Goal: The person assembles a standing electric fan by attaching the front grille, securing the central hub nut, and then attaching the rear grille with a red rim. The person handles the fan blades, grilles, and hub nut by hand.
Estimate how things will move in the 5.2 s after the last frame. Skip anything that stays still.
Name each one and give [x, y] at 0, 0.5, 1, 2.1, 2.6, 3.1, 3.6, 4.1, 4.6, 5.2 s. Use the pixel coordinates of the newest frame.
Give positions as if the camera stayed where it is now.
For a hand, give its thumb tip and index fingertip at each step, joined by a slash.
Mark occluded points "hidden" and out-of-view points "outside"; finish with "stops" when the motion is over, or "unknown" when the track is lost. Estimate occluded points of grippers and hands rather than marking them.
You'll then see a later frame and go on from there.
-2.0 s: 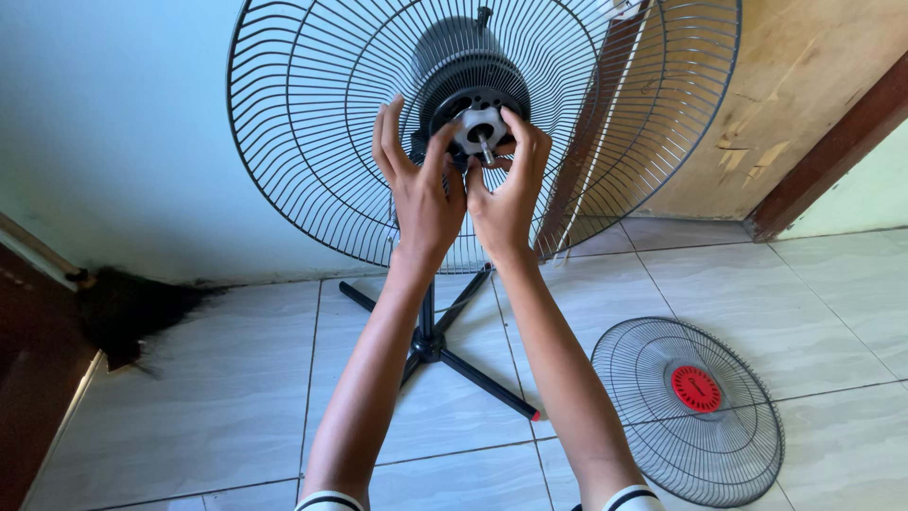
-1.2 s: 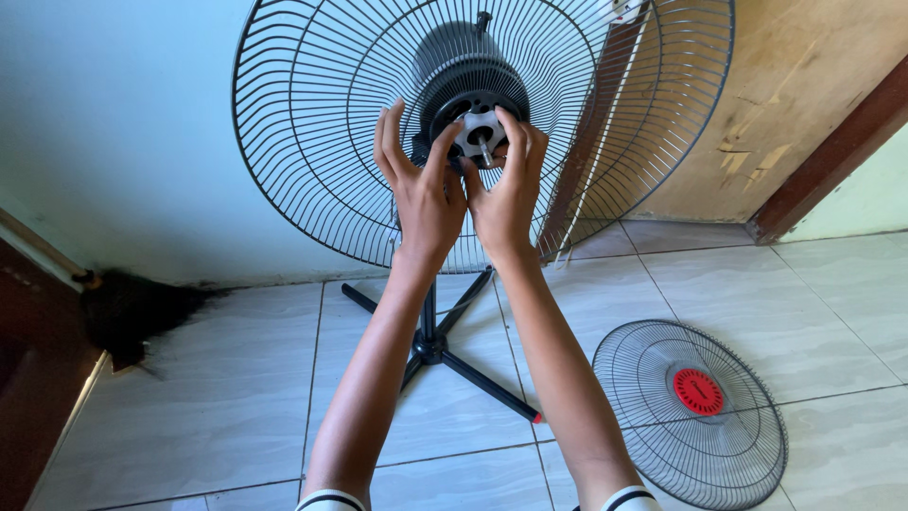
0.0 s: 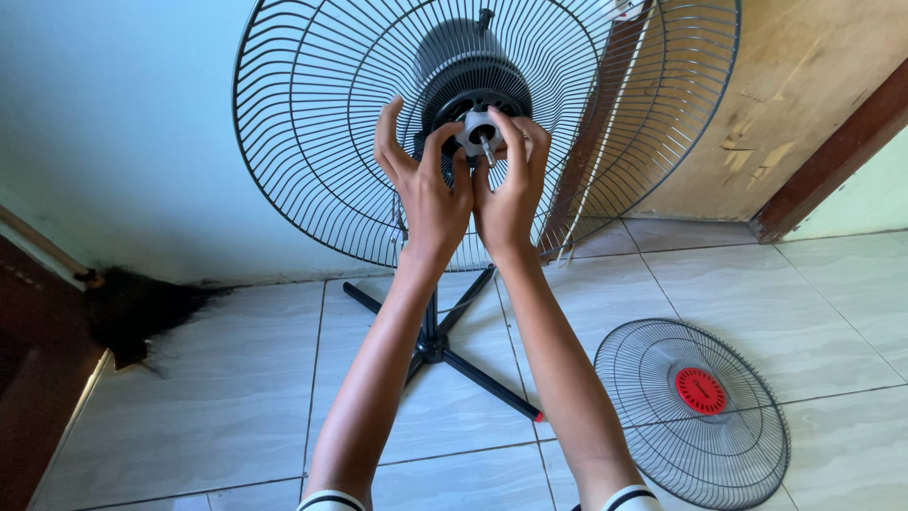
white plastic lock nut: [482, 133] [487, 129] [488, 133] [502, 147] [527, 163] [710, 230] [856, 447] outside outside outside
left hand: [458, 154]/[455, 131] [458, 151]/[456, 140] [465, 155]/[457, 130] [486, 159]/[480, 132] [517, 172]/[518, 142] [712, 209]/[726, 189] [874, 421]/[896, 407] outside outside [506, 316]/[510, 316]
right hand: [484, 154]/[493, 111] [472, 150]/[518, 102] [480, 151]/[507, 109] [500, 164]/[516, 130] [516, 177]/[551, 147] [700, 238]/[760, 204] [861, 451]/outside outside outside/[670, 495] [593, 273]/[627, 244]

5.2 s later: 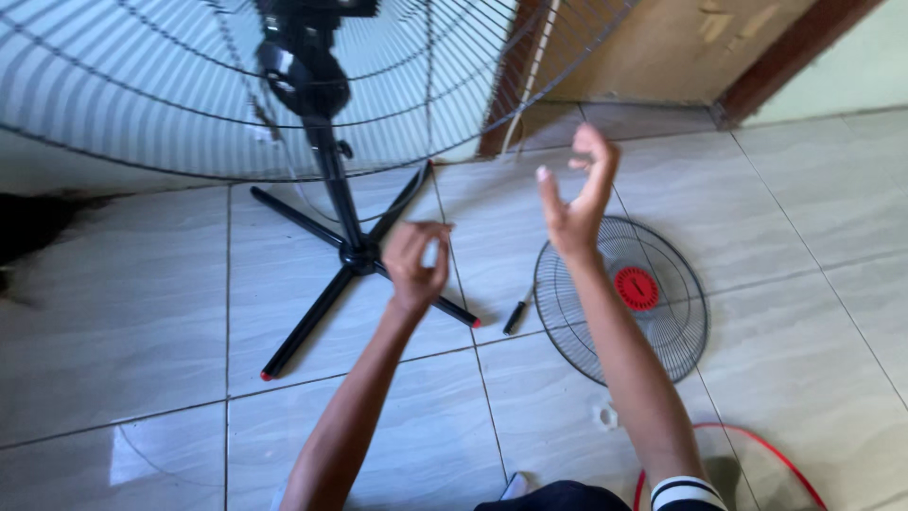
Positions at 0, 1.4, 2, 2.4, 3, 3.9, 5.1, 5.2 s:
black wire rear grille with open hub: [305, 21] [512, 121] [737, 227] [799, 325] outside outside outside outside
left hand: [442, 232]/[445, 233] [129, 222]/[115, 190] [450, 164]/[493, 162] [637, 133]/[642, 100] [902, 424]/[865, 415] outside outside outside
right hand: [544, 171]/[585, 131] [720, 152]/[731, 127] outside/[860, 294] outside outside outside outside outside

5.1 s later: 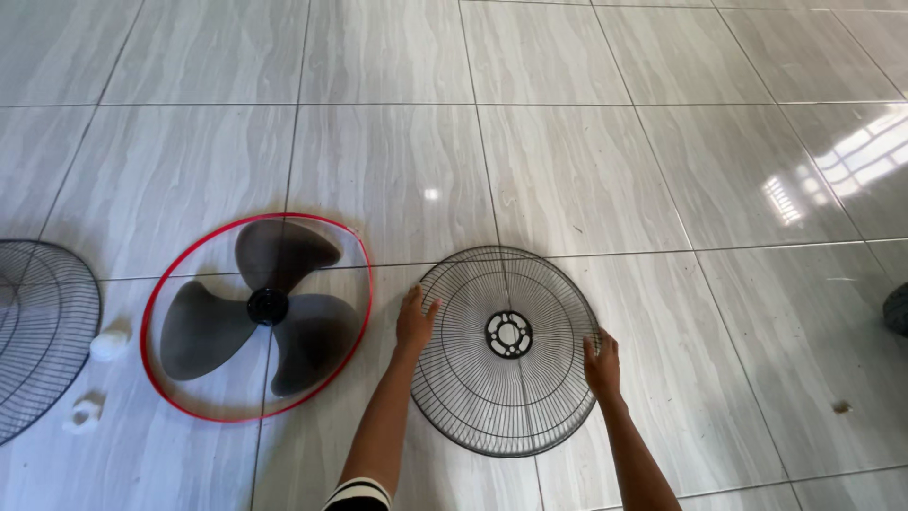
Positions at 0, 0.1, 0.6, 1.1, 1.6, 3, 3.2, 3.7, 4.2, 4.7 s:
black wire rear grille with open hub: [508, 335] [514, 336] [508, 314] [508, 314] [508, 314] [508, 314] [508, 314] [508, 314] [530, 320] [526, 340]
left hand: [441, 299]/[418, 283] [438, 302]/[418, 287] [416, 378]/[413, 352] [250, 279]/[280, 275] unknown
right hand: [588, 336]/[604, 324] [575, 332]/[596, 319] [445, 359]/[482, 331] [290, 264]/[314, 265] unknown

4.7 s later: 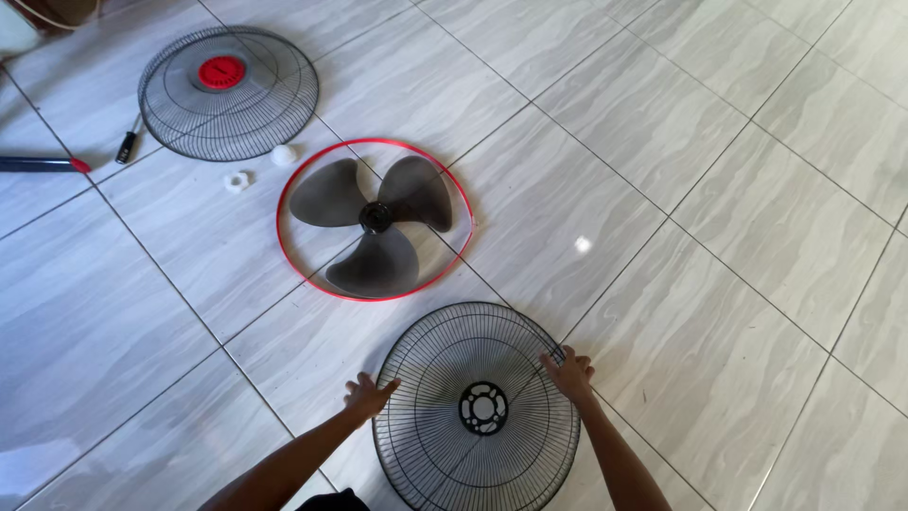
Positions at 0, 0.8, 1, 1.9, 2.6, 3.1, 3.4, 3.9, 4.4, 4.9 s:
black wire rear grille with open hub: [482, 409] [506, 398] [502, 369] hidden hidden hidden hidden hidden hidden hidden
left hand: [402, 376]/[363, 372] [409, 360]/[388, 375] [387, 325]/[370, 335] unknown
right hand: [538, 351]/[568, 342] [587, 352]/[593, 370] [606, 317]/[611, 329] unknown

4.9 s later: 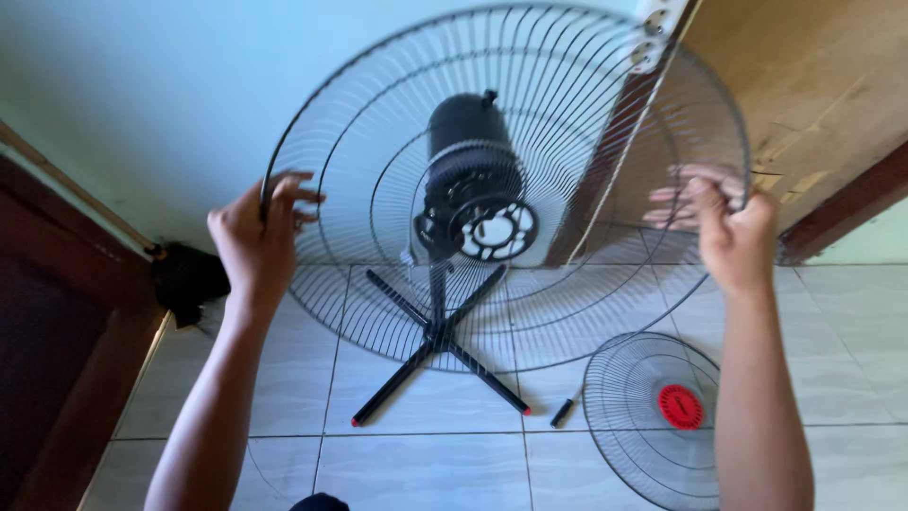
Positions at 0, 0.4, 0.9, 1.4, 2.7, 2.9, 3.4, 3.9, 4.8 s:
black wire rear grille with open hub: [494, 229] [489, 230] [478, 220] [479, 206] stops
left hand: [288, 176]/[307, 175] [306, 167]/[324, 165] [286, 178]/[302, 171] [284, 181]/[302, 176] [286, 193]/[298, 186] [292, 195]/[301, 187] [296, 191]/[305, 192] [297, 192]/[308, 191] [302, 186]/[297, 181]
right hand: [698, 179]/[679, 173] [682, 184]/[669, 173] [649, 183]/[656, 158] [632, 187]/[641, 166] [637, 172]/[652, 159] [640, 169]/[654, 157] [635, 172]/[648, 160] [640, 169]/[656, 158] [637, 173]/[661, 165]

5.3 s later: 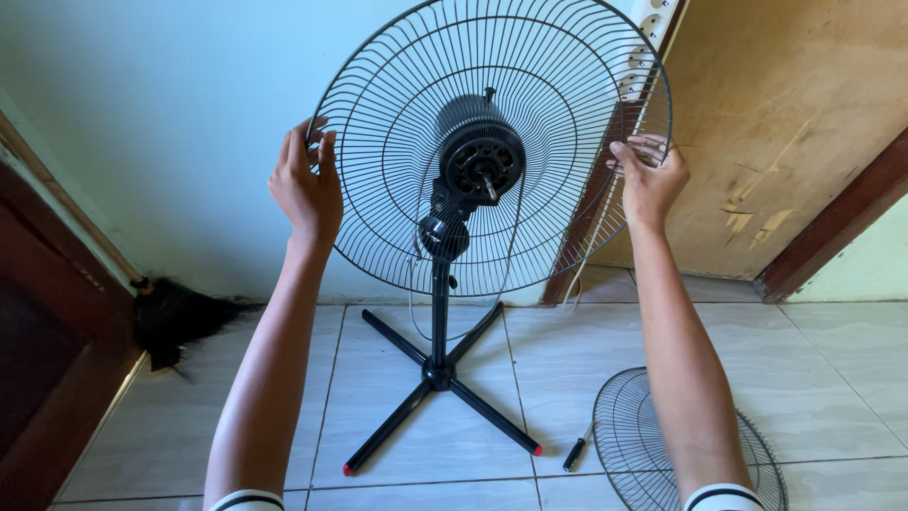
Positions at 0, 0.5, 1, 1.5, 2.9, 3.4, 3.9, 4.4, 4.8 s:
black wire rear grille with open hub: [482, 163] [485, 165] [483, 166] [483, 167] [490, 171] [487, 172] [488, 171] [489, 175] [494, 178]
left hand: [327, 128]/[322, 123] [332, 129]/[319, 120] [431, 186]/[436, 166] [470, 226]/[477, 157] [471, 226]/[482, 156] [470, 220]/[482, 156] [473, 218]/[485, 157] [467, 202]/[485, 161] [467, 234]/[479, 180]
right hand: [616, 142]/[634, 137] [617, 144]/[636, 142] [618, 144]/[637, 141] [617, 147]/[632, 145] [487, 193]/[502, 154] [485, 195]/[501, 157] [486, 194]/[499, 159] [486, 199]/[496, 169] [489, 221]/[509, 180]

